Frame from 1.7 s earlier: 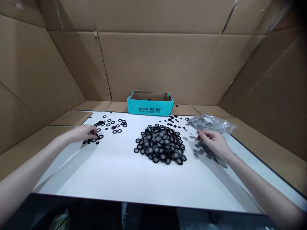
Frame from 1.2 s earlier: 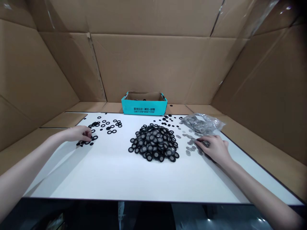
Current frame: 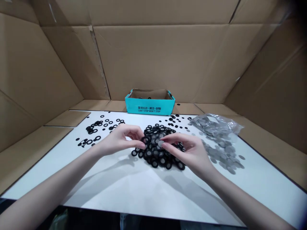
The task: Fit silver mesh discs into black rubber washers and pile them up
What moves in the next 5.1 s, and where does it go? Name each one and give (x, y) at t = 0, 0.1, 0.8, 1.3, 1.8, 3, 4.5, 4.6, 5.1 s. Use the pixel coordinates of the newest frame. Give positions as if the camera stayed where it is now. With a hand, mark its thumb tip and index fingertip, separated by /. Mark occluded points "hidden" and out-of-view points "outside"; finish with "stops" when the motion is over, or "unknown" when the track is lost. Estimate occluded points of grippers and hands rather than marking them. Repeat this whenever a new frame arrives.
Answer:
black rubber washer: (144, 141) (149, 144) (154, 144) (159, 146) (158, 149) stops
silver mesh disc: (161, 143) (157, 144) (155, 143) (159, 146) (158, 149) stops
left hand: (146, 147)/(142, 145) (150, 150)/(147, 148) (155, 146)/(154, 150) (155, 147)/(156, 148) (156, 147)/(154, 151) (155, 147)/(154, 151) (156, 149)/(156, 152) stops
right hand: (163, 144)/(163, 143) (159, 144)/(159, 144) (159, 144)/(153, 141) (161, 148)/(163, 154) (161, 151)/(167, 159) (162, 148)/(169, 157) (164, 147)/(169, 156) (165, 147)/(169, 156) (163, 149)/(165, 156)

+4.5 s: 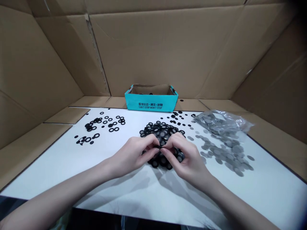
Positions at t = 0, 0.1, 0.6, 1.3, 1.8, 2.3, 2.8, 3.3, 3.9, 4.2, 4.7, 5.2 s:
black rubber washer: (160, 148) (160, 148) (158, 149) (160, 152) (159, 154) (158, 155) (172, 133) (171, 127) hidden hidden hidden hidden
silver mesh disc: (160, 148) (160, 148) (158, 149) (160, 152) (159, 154) (158, 155) (172, 133) (171, 127) hidden hidden hidden hidden
black rubber washer: hidden hidden hidden hidden hidden hidden hidden hidden hidden (88, 127) (86, 126) (91, 121)
silver mesh disc: hidden hidden hidden hidden hidden hidden hidden hidden hidden (223, 150) (228, 147) (229, 144)
left hand: (155, 150)/(156, 152) (155, 151)/(155, 154) (155, 150)/(155, 154) (159, 156)/(164, 148) (155, 151)/(167, 153) (154, 156)/(167, 157) (149, 152)/(157, 133) (119, 131)/(125, 122) (97, 128)/(97, 125) (90, 130)/(91, 127) (86, 126)/(88, 126) (91, 120)/(92, 121)
right hand: (164, 147)/(170, 157) (165, 147)/(170, 157) (163, 149)/(166, 157) (159, 151)/(160, 155) (158, 155)/(164, 160) (157, 157)/(166, 160) (172, 136)/(173, 134) (172, 126)/(170, 126) (215, 146)/(212, 145) (223, 153)/(220, 151) (228, 148)/(227, 150) (228, 146)/(231, 148)

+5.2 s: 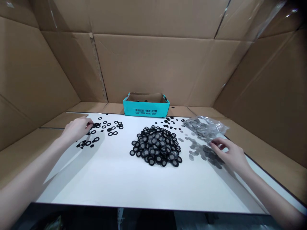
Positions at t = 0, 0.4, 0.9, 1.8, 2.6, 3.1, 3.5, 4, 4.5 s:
black rubber washer: (93, 125) (125, 129) (147, 139) (153, 142) (152, 145) (152, 147) (151, 147) (152, 145) (152, 145)
silver mesh disc: (211, 143) (188, 132) (151, 136) (153, 142) (152, 144) (152, 146) (151, 146) (152, 145) (152, 144)
left hand: (93, 124)/(93, 126) (126, 129)/(123, 132) (149, 139)/(147, 140) (151, 141)/(150, 144) (151, 145)/(148, 149) (151, 146)/(147, 150) (150, 148)/(148, 150) (150, 147)/(147, 150) (151, 146)/(150, 149)
right hand: (210, 144)/(212, 146) (188, 131)/(189, 134) (153, 135)/(155, 138) (155, 143)/(157, 148) (156, 144)/(160, 151) (156, 145)/(159, 152) (154, 145)/(155, 149) (155, 144)/(159, 151) (155, 144)/(158, 150)

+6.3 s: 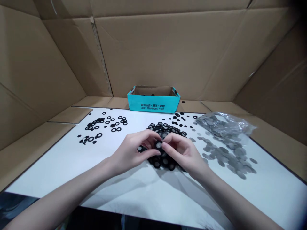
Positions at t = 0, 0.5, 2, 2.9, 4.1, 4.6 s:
black rubber washer: (99, 135) (99, 135) (97, 136) (117, 133) (138, 131) (148, 144)
silver mesh disc: hidden hidden hidden (212, 142) (187, 128) (157, 143)
left hand: (159, 152)/(160, 142) (158, 153)/(162, 146) (102, 136)/(97, 134) (121, 134)/(116, 132) (141, 134)/(138, 131) (155, 149)/(145, 143)
right hand: (162, 143)/(164, 149) (158, 148)/(160, 152) (195, 135)/(192, 138) (210, 142)/(212, 144) (188, 130)/(189, 130) (157, 142)/(159, 143)

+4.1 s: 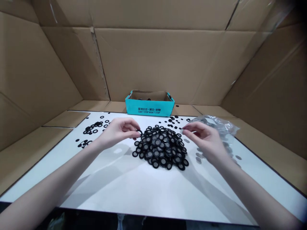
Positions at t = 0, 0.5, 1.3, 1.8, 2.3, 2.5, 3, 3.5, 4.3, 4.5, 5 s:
black rubber washer: (140, 133) (149, 143) (159, 148) (159, 146) (157, 148) (156, 148) (160, 144) (157, 146) (159, 145) (160, 144) (158, 146)
silver mesh disc: (182, 130) (156, 143) (158, 150) (157, 148) (156, 150) (155, 150) (158, 146) (155, 147) (157, 146) (158, 145) (156, 147)
left hand: (142, 136)/(138, 133) (155, 148)/(146, 144) (161, 158)/(156, 153) (157, 149)/(155, 151) (155, 153)/(152, 156) (154, 153)/(152, 155) (157, 146)/(155, 148) (155, 150)/(153, 152) (157, 147)/(154, 148) (158, 146)/(155, 149) (154, 150)/(153, 152)
right hand: (183, 131)/(183, 131) (157, 142)/(158, 143) (158, 148)/(160, 152) (161, 148)/(163, 153) (160, 149)/(164, 156) (159, 149)/(163, 156) (160, 145)/(164, 152) (160, 147)/(162, 153) (160, 146)/(164, 153) (161, 145)/(163, 150) (159, 147)/(161, 153)

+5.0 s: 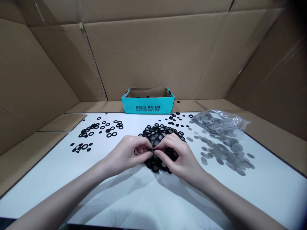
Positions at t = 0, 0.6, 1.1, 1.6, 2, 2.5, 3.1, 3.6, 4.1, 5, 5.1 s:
black rubber washer: (153, 150) (155, 149) (155, 150) (156, 151) (156, 152) (155, 154) (167, 128) hidden hidden hidden hidden
silver mesh disc: (153, 150) (155, 149) (155, 150) (156, 151) (156, 152) (155, 154) (167, 128) hidden hidden hidden hidden
black rubber washer: hidden hidden hidden hidden hidden hidden hidden (101, 128) (107, 128) (112, 126) (118, 128)
silver mesh disc: hidden hidden hidden hidden hidden hidden hidden hidden (210, 143) (209, 132) (203, 132)
left hand: (151, 153)/(151, 155) (153, 150)/(152, 153) (152, 151)/(152, 155) (155, 153)/(158, 148) (151, 150)/(162, 149) (151, 155)/(165, 150) (116, 134)/(121, 128) (97, 131)/(98, 128) (109, 131)/(109, 130) (114, 126)/(113, 126) (120, 127)/(120, 128)
right hand: (157, 150)/(160, 156) (159, 148)/(164, 156) (160, 148)/(163, 157) (156, 150)/(158, 153) (154, 152)/(159, 156) (155, 153)/(161, 156) (168, 129)/(167, 129) (203, 126)/(196, 130) (209, 144)/(209, 144) (211, 133)/(210, 135) (204, 132)/(203, 134)

